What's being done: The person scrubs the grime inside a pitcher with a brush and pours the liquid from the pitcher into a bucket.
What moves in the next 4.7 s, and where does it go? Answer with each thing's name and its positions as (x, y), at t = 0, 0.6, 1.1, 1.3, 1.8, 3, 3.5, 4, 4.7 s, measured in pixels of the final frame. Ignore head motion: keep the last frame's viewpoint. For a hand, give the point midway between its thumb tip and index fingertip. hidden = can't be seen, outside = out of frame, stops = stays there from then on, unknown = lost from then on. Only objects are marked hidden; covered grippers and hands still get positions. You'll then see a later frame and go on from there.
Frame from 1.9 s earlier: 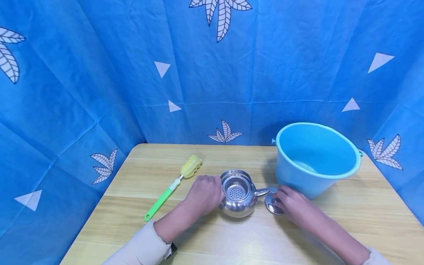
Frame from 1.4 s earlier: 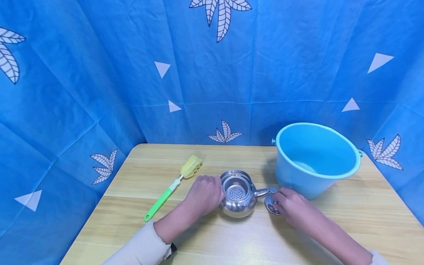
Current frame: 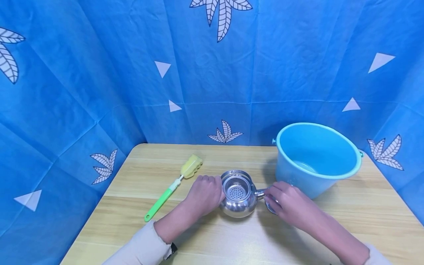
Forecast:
right hand: (263, 198) (256, 190) (251, 187) (248, 186) (243, 183) (240, 181) (245, 180) (243, 180) (241, 179)

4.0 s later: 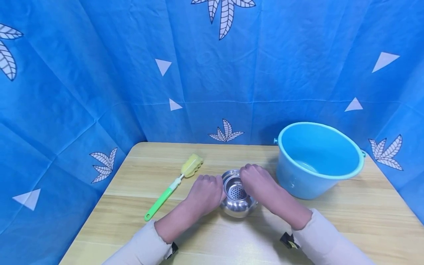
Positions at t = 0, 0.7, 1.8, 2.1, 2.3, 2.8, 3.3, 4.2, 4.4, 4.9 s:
round metal tea strainer: (237, 190) (238, 189) (238, 186) (238, 184) (238, 184) (238, 183) (240, 181) (247, 183) (249, 183) (255, 185)
right hand: (244, 180) (242, 179) (242, 175) (242, 174) (243, 174) (244, 173) (247, 172) (256, 176) (258, 176) (263, 177)

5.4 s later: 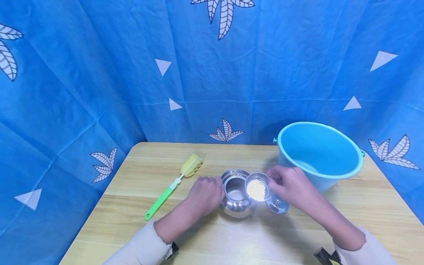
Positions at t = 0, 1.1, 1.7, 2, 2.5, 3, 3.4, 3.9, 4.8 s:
round metal tea strainer: (259, 187) (272, 192) (277, 195) (281, 197) (287, 198) (293, 200) (296, 201) (302, 206) (306, 211)
right hand: (267, 179) (280, 185) (285, 189) (288, 191) (294, 194) (302, 197) (303, 198) (309, 202) (314, 206)

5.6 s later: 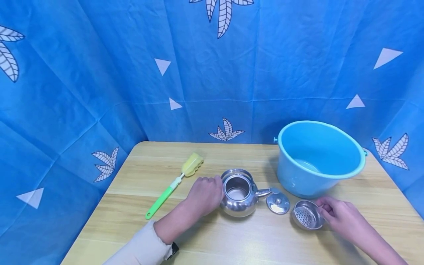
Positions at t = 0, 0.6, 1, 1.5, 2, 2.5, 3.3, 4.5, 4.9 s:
right hand: (316, 210) (314, 210) (314, 209) (314, 208) (313, 206) (305, 206) (286, 201) (262, 192) (257, 188)

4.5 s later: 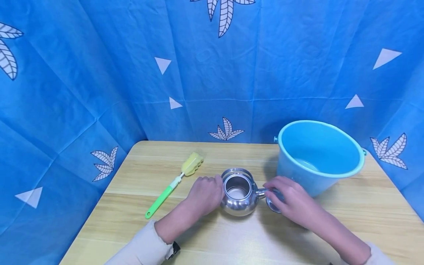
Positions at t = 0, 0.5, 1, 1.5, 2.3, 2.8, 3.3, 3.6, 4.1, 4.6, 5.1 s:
left hand: (217, 188) (217, 189) (217, 188) (217, 188) (217, 188) (217, 188) (217, 186) (216, 187) (212, 189) (204, 188) (191, 184)
right hand: (262, 191) (257, 187) (251, 184) stops

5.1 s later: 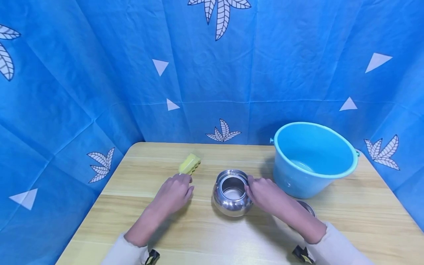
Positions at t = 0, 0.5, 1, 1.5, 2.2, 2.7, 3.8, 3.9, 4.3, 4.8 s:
sponge brush with green handle: (173, 183) (173, 183) (173, 183) (173, 183) (170, 180) (171, 176) (176, 175) (176, 175) (178, 176) (183, 179)
left hand: (188, 185) (176, 185) (169, 186) (165, 190) (163, 185) (164, 182) (173, 176) (173, 176) (174, 178) (179, 180)

